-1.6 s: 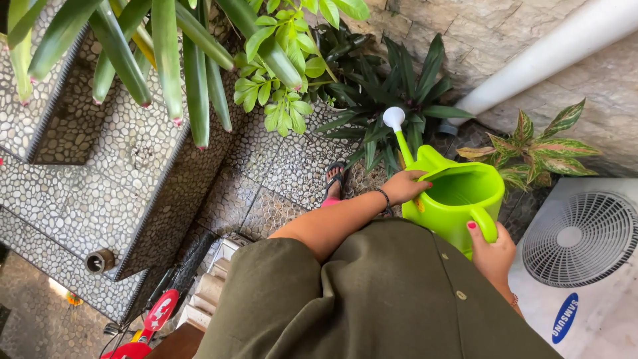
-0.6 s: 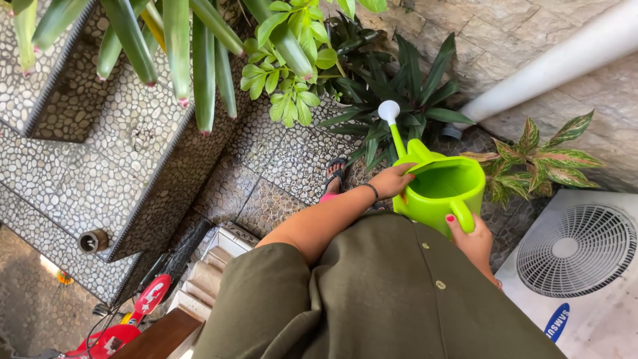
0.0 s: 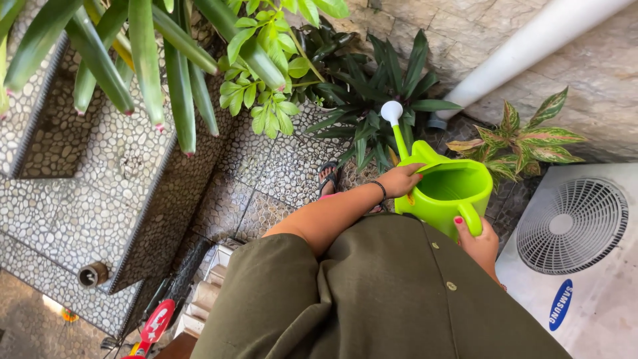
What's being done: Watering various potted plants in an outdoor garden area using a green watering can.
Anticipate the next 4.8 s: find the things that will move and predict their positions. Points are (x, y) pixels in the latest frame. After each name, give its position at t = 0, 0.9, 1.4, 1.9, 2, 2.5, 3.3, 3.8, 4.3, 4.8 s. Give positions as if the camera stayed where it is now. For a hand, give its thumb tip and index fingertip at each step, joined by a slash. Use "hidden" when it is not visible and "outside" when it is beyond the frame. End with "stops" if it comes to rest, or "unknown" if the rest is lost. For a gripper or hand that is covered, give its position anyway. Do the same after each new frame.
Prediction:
green watering can: (447, 195) (422, 189) (452, 202) (417, 183) (417, 183) (453, 203) (414, 191) (454, 210) (442, 191) (447, 195)
left hand: (419, 172)/(424, 163) (393, 175)/(395, 165) (424, 177)/(429, 168) (384, 172)/(387, 162) (384, 172)/(387, 162) (423, 181)/(427, 171) (380, 184)/(385, 171) (431, 187)/(428, 179) (396, 151)/(387, 162) (420, 144)/(421, 123)
right hand: (454, 217)/(465, 225) (430, 213)/(446, 219) (456, 224)/(466, 236) (425, 208)/(441, 211) (426, 208)/(442, 211) (456, 226)/(469, 237) (424, 217)/(441, 221) (457, 238)/(468, 248) (461, 219)/(473, 225) (463, 230)/(478, 238)

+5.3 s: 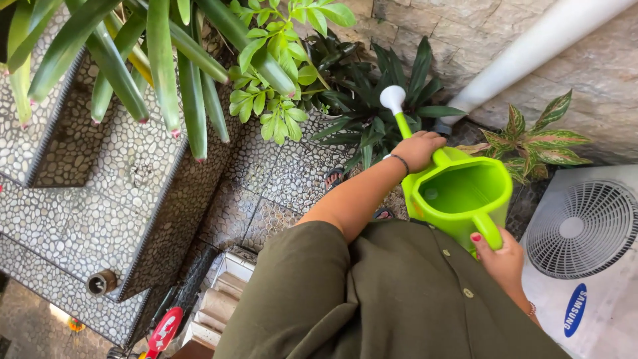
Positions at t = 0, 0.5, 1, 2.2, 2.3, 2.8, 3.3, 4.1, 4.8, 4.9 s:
green watering can: (458, 200) (450, 205) (452, 201) (398, 97) (418, 101) (437, 123) (447, 166) (474, 192) (466, 178) (478, 192)
left hand: (428, 159)/(443, 148) (421, 165)/(433, 155) (419, 164)/(433, 158) (323, 35)/(324, 13) (315, 29)/(318, 13) (346, 24)/(352, 9) (399, 99)/(406, 97) (435, 150)/(445, 142) (428, 144)/(442, 141) (442, 149)/(459, 152)

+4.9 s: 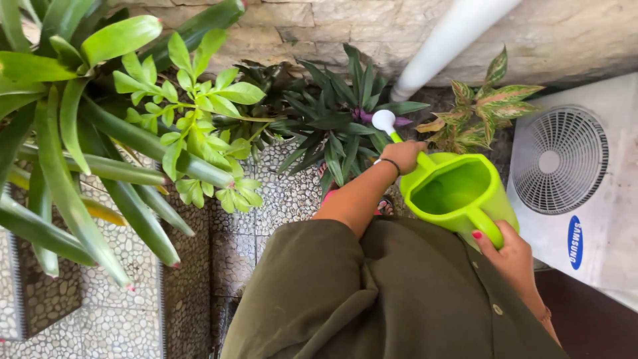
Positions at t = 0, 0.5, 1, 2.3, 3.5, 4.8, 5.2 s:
green watering can: (457, 195) (446, 194) (418, 175) (418, 182) (408, 193) (420, 178) (474, 205)
left hand: (407, 157)/(424, 151) (387, 169)/(400, 161) (362, 160)/(369, 147) (361, 168)/(370, 155) (353, 183)/(359, 170) (369, 150)/(380, 142) (430, 166)/(440, 159)
right hand: (476, 233)/(486, 230) (470, 227)/(479, 220) (441, 210)/(452, 199) (444, 217)/(454, 208) (434, 227)/(446, 220) (441, 216)/(453, 210) (494, 247)/(505, 246)

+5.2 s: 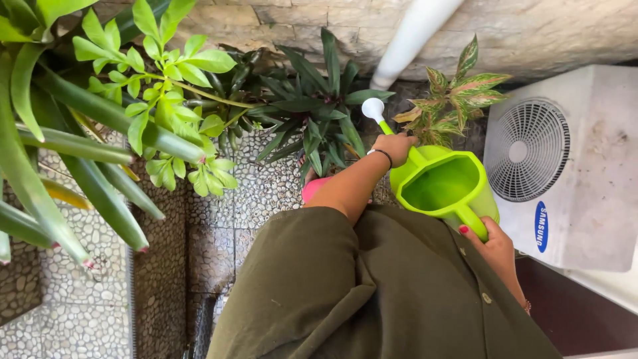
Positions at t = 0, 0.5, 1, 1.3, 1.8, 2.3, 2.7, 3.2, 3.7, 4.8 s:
green watering can: (444, 188) (392, 160) (391, 149) (410, 163) (395, 179) (392, 179) (367, 182) (362, 199) (352, 221) (443, 231)
left hand: (402, 152)/(412, 146) (338, 144)/(348, 134) (345, 126)/(356, 116) (368, 133)/(378, 124) (342, 166)/(349, 154) (331, 187)/(327, 167) (307, 199)/(306, 178) (242, 212)/(242, 196) (248, 209)/(250, 189) (250, 206)/(253, 193)
right hand: (461, 226)/(471, 226) (411, 193)/(421, 185) (405, 183)/(417, 179) (428, 197)/(440, 196) (420, 213)/(431, 206) (411, 200)/(426, 198) (387, 185)/(402, 188) (367, 195)/(388, 207) (352, 221)/(367, 225) (469, 243)/(472, 254)

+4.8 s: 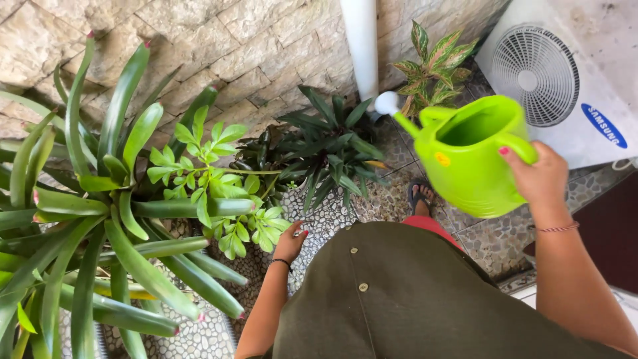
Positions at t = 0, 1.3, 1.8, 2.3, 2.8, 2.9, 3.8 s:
green watering can: (472, 155) (519, 67) (477, 96) (439, 111) (437, 114) (436, 113) (435, 119)
left hand: (306, 230)/(304, 222) (413, 95)/(407, 87) (426, 83)/(429, 82) (394, 123)/(388, 113) (388, 131)/(389, 122) (387, 129)/(387, 118) (384, 140)/(386, 130)
right hand: (499, 149)/(512, 157) (531, 75)/(558, 73) (513, 96)/(530, 91) (472, 106)/(487, 98) (467, 117)/(483, 106) (467, 115)/(485, 105) (462, 124)/(477, 112)

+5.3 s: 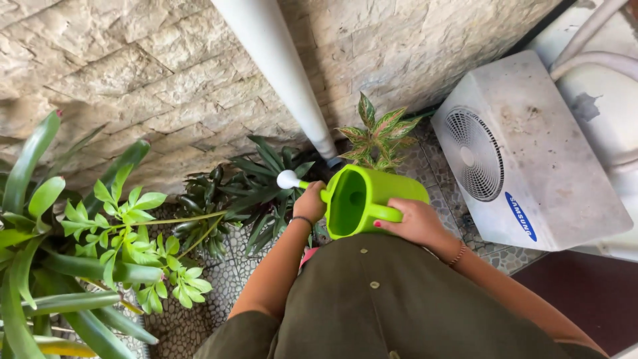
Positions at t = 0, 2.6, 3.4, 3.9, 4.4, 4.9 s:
green watering can: (371, 200) (180, 317) (226, 324) (284, 308) (360, 322) (393, 319)
left hand: (320, 202)/(325, 191) (120, 303)/(112, 288) (171, 306)/(169, 289) (221, 302)/(224, 286) (306, 297)/(310, 281) (341, 294)/(342, 273)

